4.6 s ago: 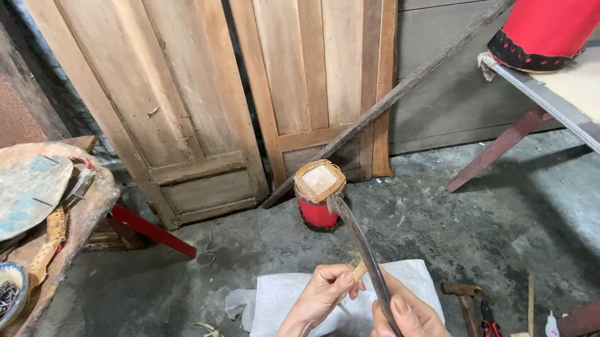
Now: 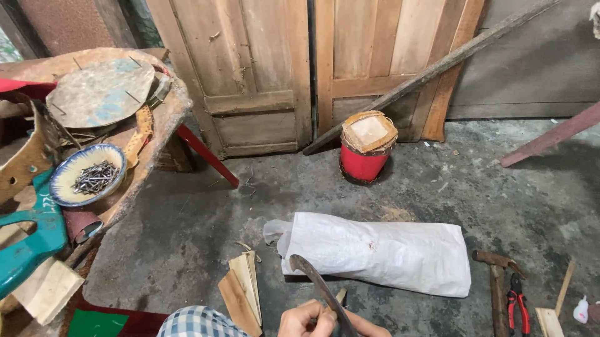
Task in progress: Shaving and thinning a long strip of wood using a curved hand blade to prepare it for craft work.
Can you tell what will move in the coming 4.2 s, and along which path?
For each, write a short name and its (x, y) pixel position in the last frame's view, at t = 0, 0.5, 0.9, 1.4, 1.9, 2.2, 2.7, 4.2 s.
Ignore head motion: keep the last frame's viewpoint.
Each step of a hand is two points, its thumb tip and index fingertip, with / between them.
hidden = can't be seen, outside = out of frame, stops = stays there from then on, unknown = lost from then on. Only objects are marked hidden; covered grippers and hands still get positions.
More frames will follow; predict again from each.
curved hand blade: hidden (358, 283) (384, 274) (432, 257) (389, 275) (412, 268) (418, 266) (470, 267)
long pale wood strip: (339, 298) (359, 299) (368, 293) (373, 291) (363, 288) (361, 287) (351, 286) (360, 296)
left hand: (334, 308)/(313, 327) (354, 298)/(345, 328) (347, 300)/(343, 328) (329, 304)/(322, 327) (354, 293)/(335, 308) (343, 286)/(339, 310) (303, 286)/(296, 311) (287, 284)/(289, 311)

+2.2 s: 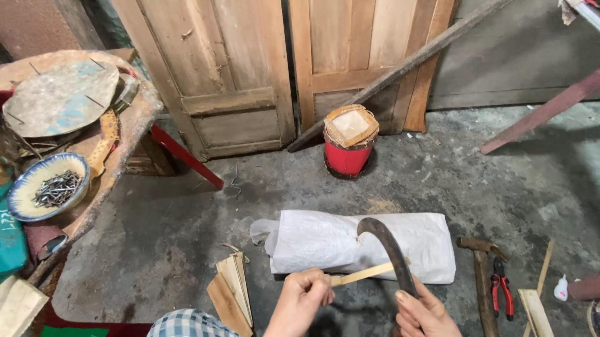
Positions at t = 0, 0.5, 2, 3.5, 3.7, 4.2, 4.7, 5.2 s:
curved hand blade: (396, 256) (402, 254) (451, 251) (483, 219) (478, 215) (378, 233) (369, 225) (373, 226)
long pale wood strip: (345, 279) (336, 278) (343, 288) (382, 227) (385, 225) (370, 224) (366, 219) (366, 221)
left hand: (327, 279)/(324, 303) (289, 282)/(282, 307) (270, 282)/(272, 308) (356, 211)/(348, 226) (351, 212)/(343, 228) (353, 212)/(351, 234) (328, 210)/(341, 245) (312, 218)/(330, 242)
right hand: (403, 296)/(401, 271) (409, 287)/(407, 277) (460, 278)/(465, 306) (481, 248)/(490, 281) (470, 251)/(466, 238) (382, 249)/(380, 228) (375, 245)/(373, 228) (378, 242)/(375, 227)

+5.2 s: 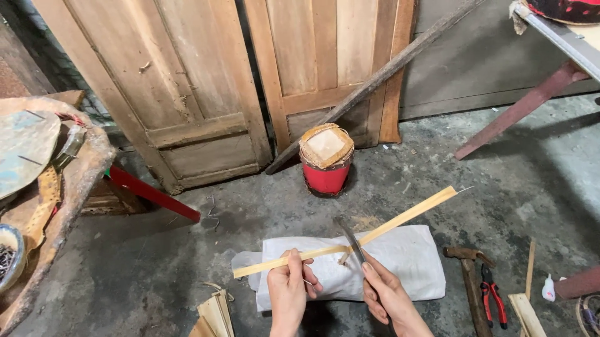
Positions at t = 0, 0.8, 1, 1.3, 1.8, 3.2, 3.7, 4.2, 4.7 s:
curved hand blade: (357, 249) (355, 249) (353, 240) (346, 245) (347, 246) (334, 248) (345, 244) (351, 243) (362, 241)
long pale wood strip: (349, 248) (342, 251) (340, 249) (342, 250) (342, 249) (329, 254) (336, 248) (340, 247) (346, 248)
left hand: (293, 251)/(313, 275) (302, 255)/(322, 286) (300, 256)/(321, 273) (294, 256)/(315, 272) (290, 257)/(311, 278) (275, 264)/(297, 276) stops
right hand: (364, 267)/(360, 249) (357, 263)/(355, 248) (357, 258)/(354, 246) (353, 260)/(350, 251) (354, 257)/(353, 265) (341, 263)/(337, 253) (351, 256)/(347, 263) (356, 254)/(352, 259) (367, 251)/(364, 258)

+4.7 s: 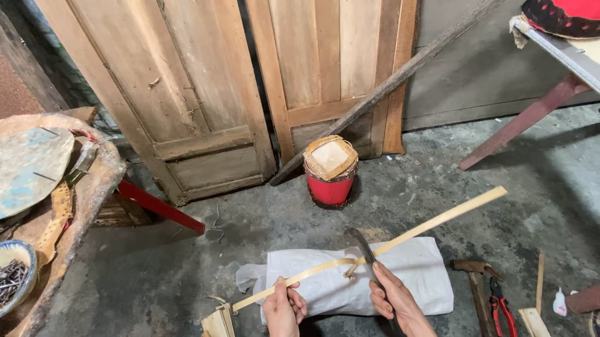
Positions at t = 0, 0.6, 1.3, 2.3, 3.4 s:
curved hand blade: (368, 255) (379, 260) (338, 271) (349, 274) (338, 272)
long pale wood strip: (352, 261) (349, 267) (333, 278) (344, 272) (296, 285)
left hand: (280, 278)/(301, 291) (267, 281)/(287, 290) (284, 280)/(297, 299) (335, 266)/(339, 285) (312, 273)/(319, 290)
right hand: (374, 265)/(371, 272) (384, 265)/(392, 296) (341, 287)/(340, 274) (354, 291)/(350, 274) (345, 297)/(344, 259)

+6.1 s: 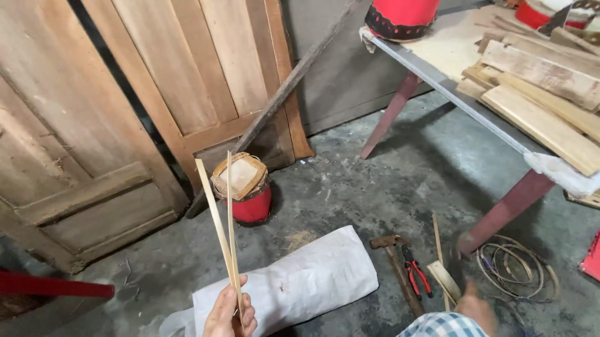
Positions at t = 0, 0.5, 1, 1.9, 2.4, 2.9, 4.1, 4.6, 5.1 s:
curved hand blade: (455, 267) hidden hidden hidden hidden hidden (430, 287) stops
long pale wood strip: (219, 232) (245, 237) (259, 232) (220, 268) (235, 268) (245, 261) (273, 302) (230, 306) (252, 301)
thin pale wood strip: (231, 223) (258, 223) (268, 221) (370, 193) hidden hidden (419, 291) stops
left hand: (232, 288)/(245, 278) (253, 286)/(265, 282) (264, 278)/(275, 270) (233, 298)/(242, 277) (239, 306)/(258, 283) (249, 308)/(266, 285) outside (235, 304)/(245, 293) (257, 304)/(263, 289)

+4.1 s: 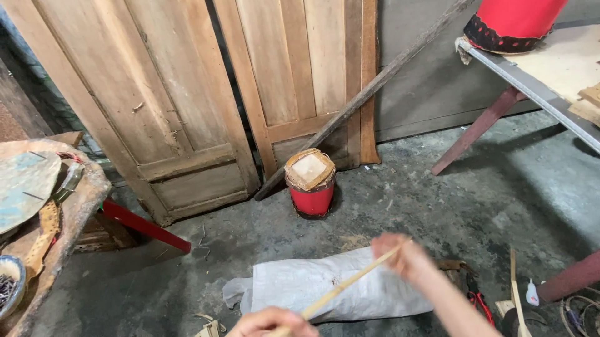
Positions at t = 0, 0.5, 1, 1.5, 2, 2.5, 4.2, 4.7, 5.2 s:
long pale wood strip: (339, 288) (306, 277) (335, 274) (351, 264) (377, 253) (375, 249) (360, 261) (332, 258) (322, 268)
left hand: (291, 332)/(306, 326) (312, 276)/(319, 270) (338, 279)/(342, 268) (343, 277)/(345, 267) (355, 296)/(354, 273) (317, 305)/(323, 306) (344, 273)/(357, 281) (326, 258)/(313, 295) (314, 271)/(311, 311)
right hand: (396, 235)/(381, 237) (340, 266)/(327, 244) (333, 280)/(324, 271) (354, 269)/(329, 249) (419, 230)/(396, 207) (436, 200)/(416, 194) unknown

